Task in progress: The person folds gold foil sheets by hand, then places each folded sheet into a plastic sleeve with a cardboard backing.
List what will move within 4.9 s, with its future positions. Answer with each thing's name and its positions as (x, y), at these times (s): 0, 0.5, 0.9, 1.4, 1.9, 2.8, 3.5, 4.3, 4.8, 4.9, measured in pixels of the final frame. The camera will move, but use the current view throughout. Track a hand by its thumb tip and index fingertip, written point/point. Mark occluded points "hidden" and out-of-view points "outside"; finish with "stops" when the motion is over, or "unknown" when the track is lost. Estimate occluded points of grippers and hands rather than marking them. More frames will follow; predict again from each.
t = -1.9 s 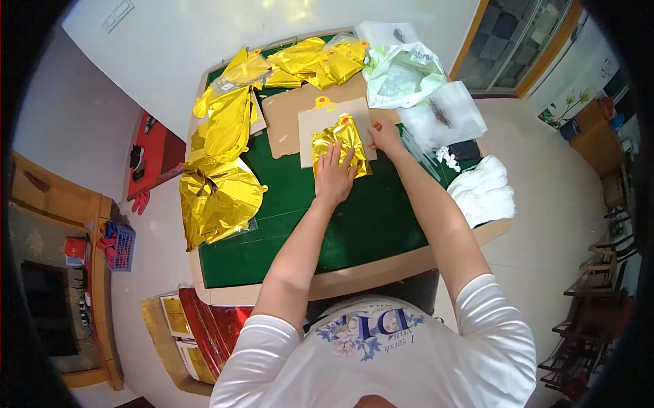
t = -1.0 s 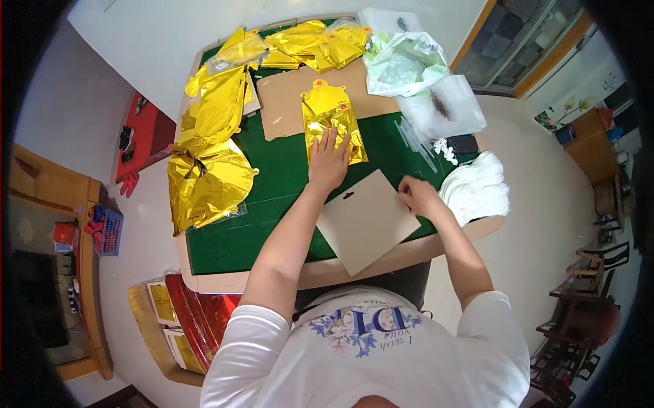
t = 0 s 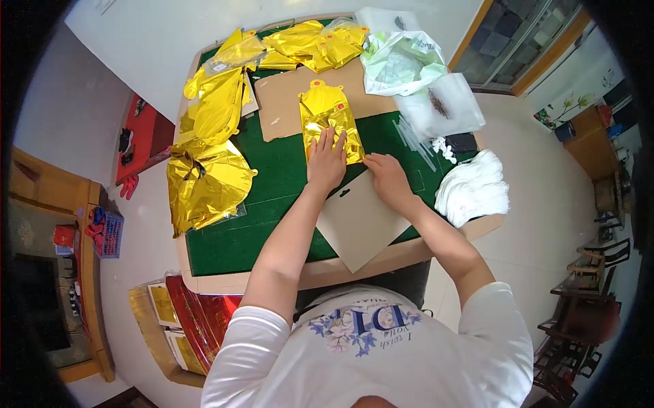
folded gold foil sheet: (330, 122) (330, 122) (330, 122) (330, 122) (329, 123) (329, 126) (329, 126) (331, 156) (328, 149) (329, 150)
cardboard backing with hang slot: (364, 220) (364, 220) (364, 220) (364, 220) (364, 220) (364, 220) (364, 220) (359, 236) stops
right hand: (375, 172)/(367, 157) (358, 147)/(366, 145) (364, 155)/(372, 149) (371, 173)/(362, 163) (366, 170)/(356, 156) (366, 172)/(358, 156) (368, 171)/(358, 156) (372, 205)/(363, 189) (372, 204)/(363, 189) (372, 189)/(366, 178)

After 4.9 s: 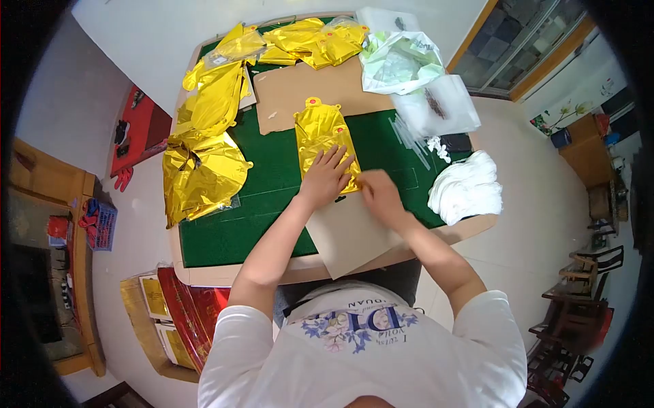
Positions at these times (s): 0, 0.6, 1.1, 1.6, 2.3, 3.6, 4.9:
folded gold foil sheet: (325, 145) (326, 143) (325, 145) (324, 144) (320, 147) (343, 198) (345, 204)
cardboard backing with hang slot: (349, 231) (349, 231) (338, 236) (375, 221) (378, 150) (339, 145) (339, 148)
left hand: (349, 176)/(352, 155) (350, 175)/(347, 149) (350, 175)/(346, 151) (350, 175)/(347, 151) (353, 179)/(351, 158) (365, 215)/(365, 189) (305, 190)/(314, 175)
right hand: (366, 185)/(361, 173) (351, 152)/(357, 159) (376, 213)/(386, 206) (428, 197)/(433, 195) (435, 147)/(435, 148) (364, 173)/(356, 161) (374, 173)/(360, 162)

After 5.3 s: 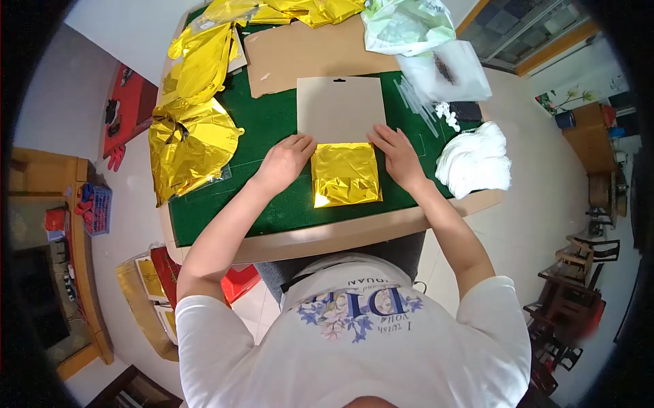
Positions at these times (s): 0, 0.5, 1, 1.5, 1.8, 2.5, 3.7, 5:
folded gold foil sheet: (345, 173) (345, 173) (345, 173) (345, 173) (345, 173) (346, 172) (349, 170) (336, 111)
left hand: (305, 156)/(314, 142) (306, 158)/(317, 144) (309, 159)/(314, 150) (308, 160)/(312, 149) (307, 160)/(314, 148) (305, 160)/(314, 147) (307, 167)/(316, 148) (310, 129)/(303, 126)
right hand: (390, 150)/(371, 135) (389, 146)/(370, 129) (390, 146)/(370, 129) (392, 177)/(391, 162) (390, 179)/(386, 165) (373, 155)/(362, 140) (372, 151)/(361, 143) (368, 129)/(368, 115)

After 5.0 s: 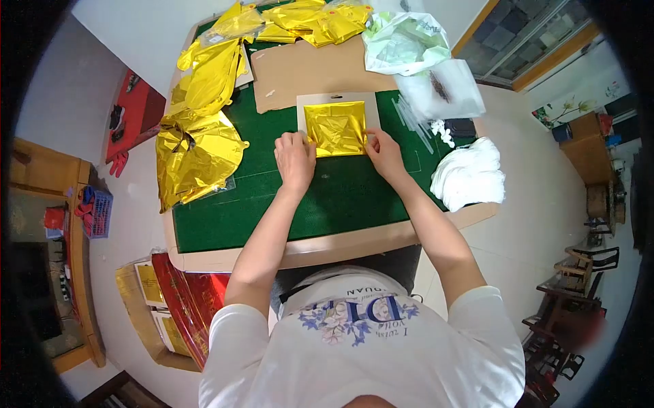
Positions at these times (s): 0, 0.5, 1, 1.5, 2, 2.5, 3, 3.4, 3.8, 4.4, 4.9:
cardboard backing with hang slot: (337, 123) (338, 124) (338, 124) (338, 124) (338, 124) (367, 73) (415, 166) (381, 173) (379, 211) (370, 190) (346, 161)
left hand: (311, 145)/(306, 141) (344, 161)/(338, 137) (343, 160)/(337, 137) (359, 180)/(355, 153) unknown
right hand: (367, 145)/(367, 133) (367, 145)/(365, 132) (357, 125)/(356, 110) (357, 124)/(357, 108) (374, 123)/(381, 121) (411, 93)/(412, 97) (460, 157)/(456, 159) (427, 179)/(428, 177) (408, 201)/(412, 207) (398, 206)/(394, 206) (372, 183)/(364, 185)

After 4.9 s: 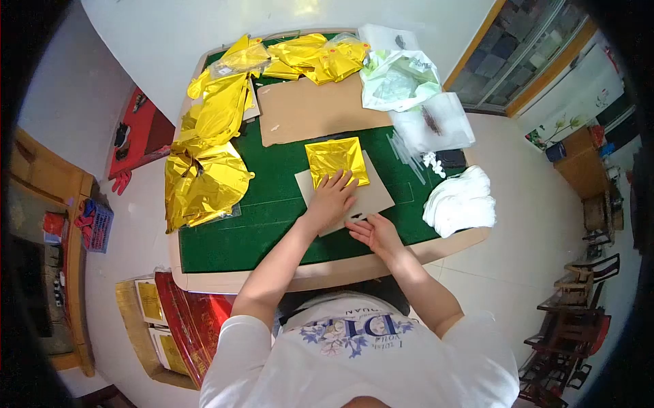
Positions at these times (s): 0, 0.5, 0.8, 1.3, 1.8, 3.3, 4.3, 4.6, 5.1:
folded gold foil sheet: (336, 162) (335, 157) (336, 155) (342, 172) (352, 184) (353, 215) (349, 207) (350, 213) (350, 214)
cardboard backing with hang slot: (344, 193) (343, 186) (345, 188) (345, 189) (346, 188) (350, 204) (351, 204) (353, 212) (352, 211)
left hand: (354, 199)/(356, 181) (342, 184)/(345, 175) (343, 180)/(343, 176) (351, 198)/(350, 194) (353, 194)/(351, 191) (310, 200)/(309, 185) (326, 177)/(331, 162) (321, 194)/(325, 176) (344, 209)/(342, 186)
right hand: (368, 213)/(361, 215) (366, 203)/(358, 207) (366, 208)/(358, 213) (366, 210)/(359, 214) (370, 201)/(359, 206) (364, 184)/(353, 176) (357, 196)/(354, 179) (356, 200)/(352, 184) (362, 204)/(358, 186)

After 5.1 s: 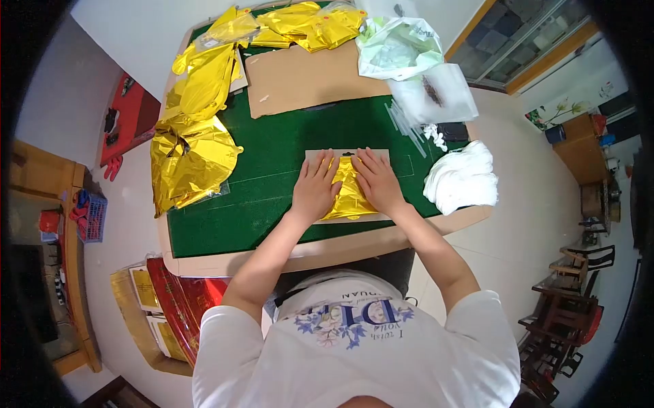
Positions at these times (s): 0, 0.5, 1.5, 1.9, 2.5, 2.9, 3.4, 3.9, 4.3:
small white piece: hidden hidden hidden hidden hidden hidden (428, 133) (417, 183) hidden
left hand: (340, 183)/(337, 158) (345, 190)/(340, 161) (342, 190)/(343, 164) (342, 191)/(345, 165) (325, 176)/(331, 163) (338, 221)/(352, 188) (336, 215)/(350, 187) (340, 212)/(348, 187) (341, 208)/(346, 186)
right hand: (359, 178)/(354, 158) (361, 176)/(357, 157) (389, 178)/(387, 162) (400, 197)/(397, 186) (364, 187)/(357, 167) (363, 188)/(358, 168) (432, 137)/(429, 133) (424, 175)/(415, 173) (386, 236)/(368, 216)

